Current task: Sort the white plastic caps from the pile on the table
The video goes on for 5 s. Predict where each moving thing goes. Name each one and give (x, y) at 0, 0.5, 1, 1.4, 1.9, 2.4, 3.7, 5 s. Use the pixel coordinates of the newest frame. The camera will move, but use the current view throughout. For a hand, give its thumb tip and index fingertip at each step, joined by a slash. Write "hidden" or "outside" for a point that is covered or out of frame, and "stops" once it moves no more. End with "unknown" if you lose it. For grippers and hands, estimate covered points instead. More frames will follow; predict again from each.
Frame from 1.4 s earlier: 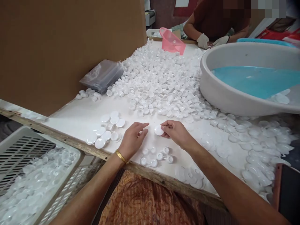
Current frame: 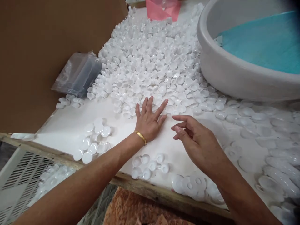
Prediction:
white plastic disc cap: hidden hidden hidden (158, 149) (133, 164) (133, 162) hidden hidden
left hand: (166, 116)/(167, 101) (139, 123)/(137, 108) (110, 126)/(110, 114) (127, 145)/(131, 134) (119, 162)/(123, 153) (130, 161)/(134, 157) (132, 121)/(131, 110) (123, 120)/(123, 114)
right hand: (176, 128)/(172, 118) (208, 136)/(203, 134) (189, 128)/(192, 127) (166, 149)/(161, 142) (136, 164)/(131, 160) (139, 170)/(132, 156) (146, 146)/(142, 133) (190, 122)/(191, 121)

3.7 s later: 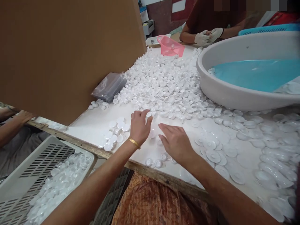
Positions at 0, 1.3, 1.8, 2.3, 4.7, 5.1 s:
white plastic disc cap: hidden hidden (167, 135) (160, 144) hidden hidden
left hand: (151, 118)/(150, 111) (142, 119)/(141, 116) (137, 116)/(138, 110) (140, 116)/(139, 115) unknown
right hand: (161, 136)/(158, 127) (194, 125)/(195, 124) (166, 135)/(165, 133) (164, 144)/(160, 145) unknown

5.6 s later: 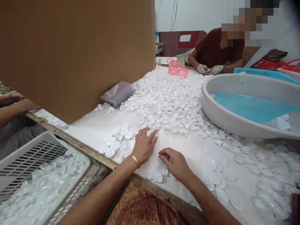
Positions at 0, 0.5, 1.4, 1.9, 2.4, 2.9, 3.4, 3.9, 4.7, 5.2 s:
white plastic disc cap: hidden hidden hidden (202, 144) (157, 144) (159, 147) (159, 147) hidden hidden hidden
left hand: (154, 137)/(157, 130) (136, 152)/(139, 150) (164, 151)/(165, 145) (158, 153)/(163, 141) (156, 142)/(158, 141) (160, 148)/(158, 143) (160, 148)/(159, 145) (166, 128)/(166, 121) (167, 131)/(171, 121) (157, 131)/(156, 121)
right hand: (162, 156)/(159, 155) (189, 144)/(185, 143) (200, 151)/(196, 145) (201, 146)/(196, 142) (161, 148)/(154, 141) (166, 150)/(162, 145) (165, 152)/(160, 152) (166, 154)/(161, 152) (169, 153)/(167, 146) (155, 162)/(153, 154)

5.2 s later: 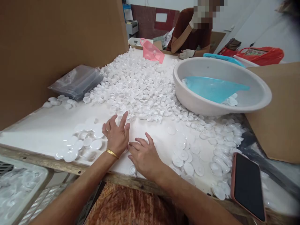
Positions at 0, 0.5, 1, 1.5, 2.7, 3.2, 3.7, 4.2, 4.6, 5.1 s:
white plastic disc cap: hidden hidden (162, 133) (132, 140) hidden hidden hidden hidden (99, 162) (99, 162)
white plastic disc cap: hidden hidden hidden hidden hidden hidden hidden (178, 145) (152, 144) (135, 142)
left hand: (127, 124)/(126, 114) (114, 128)/(113, 117) (140, 145)/(141, 136) (127, 143)/(130, 139) (138, 122)/(139, 115) (147, 130)/(150, 118) (141, 126)/(141, 114) (125, 128)/(123, 125) (150, 147)/(152, 140) (136, 144)/(140, 138)
right hand: (127, 157)/(124, 149) (173, 136)/(171, 131) (164, 135)/(164, 132) (137, 142)/(134, 142) (134, 152)/(130, 148) (146, 141)/(141, 134) (158, 131)/(150, 126) (181, 146)/(181, 141) (161, 139)/(162, 140) (143, 144)/(139, 143)

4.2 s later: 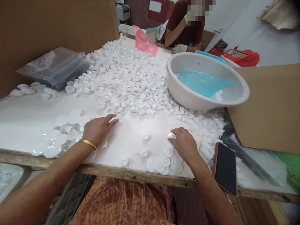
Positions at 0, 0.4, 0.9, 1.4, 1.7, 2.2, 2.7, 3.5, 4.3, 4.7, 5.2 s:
white plastic disc cap: (172, 136) (153, 131) (133, 133) (136, 134) (136, 134) (138, 136) (136, 135) hidden (92, 139) stops
white plastic disc cap: hidden hidden hidden hidden hidden hidden hidden hidden (158, 147) (142, 134) (136, 135)
small white plastic cup: (145, 154) (145, 154) (145, 154) (145, 154) (145, 154) (145, 154) (145, 154) (145, 154) (144, 156) (136, 135) hidden
left hand: (117, 120)/(114, 118) (143, 140)/(145, 132) (129, 137)/(132, 131) (131, 136)/(135, 131) (133, 134)/(134, 134) (136, 135)/(135, 134) (135, 126)/(135, 122) (153, 121)/(153, 109) (143, 162)/(146, 150) (133, 137)/(135, 128) (128, 131)/(131, 128)
right hand: (173, 138)/(173, 133) (155, 131)/(155, 132) (136, 136)/(132, 135) (138, 139)/(135, 140) (138, 140)/(135, 141) (138, 138)/(135, 127) (140, 140)/(138, 133) (155, 129)/(153, 124) (158, 148)/(156, 146) (145, 132)/(143, 130) (136, 134)/(136, 132)

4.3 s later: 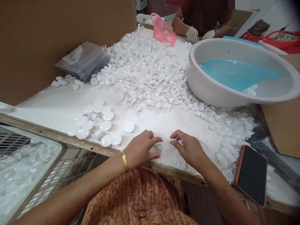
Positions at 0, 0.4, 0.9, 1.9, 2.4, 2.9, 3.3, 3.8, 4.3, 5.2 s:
white plastic disc cap: (173, 141) (158, 126) (151, 126) (154, 126) (156, 125) (160, 119) (158, 122) (158, 127) (155, 126) (116, 139)
small white plastic cup: (141, 152) (141, 152) (141, 152) (141, 152) (141, 152) (141, 152) (141, 152) (141, 152) (141, 152) (158, 132)
small white plastic cup: (158, 148) (150, 127) hidden hidden hidden (156, 118) (155, 123) (156, 128) (154, 127) hidden
left hand: (158, 152)/(161, 141) (149, 128)/(150, 120) (144, 122)/(146, 119) (166, 113)/(167, 103) (152, 102)/(152, 96) (158, 125)/(157, 112) (154, 125)/(160, 114) (154, 131)/(159, 121) (155, 130)/(156, 125) (176, 163)/(177, 155)
right hand: (173, 141)/(172, 139) (161, 124)/(159, 122) (152, 125)/(152, 124) (158, 129)/(156, 121) (154, 131)/(152, 124) (161, 124)/(162, 115) (161, 126)/(159, 119) (160, 129)/(158, 122) (154, 131)/(154, 124) (159, 133)/(155, 129)

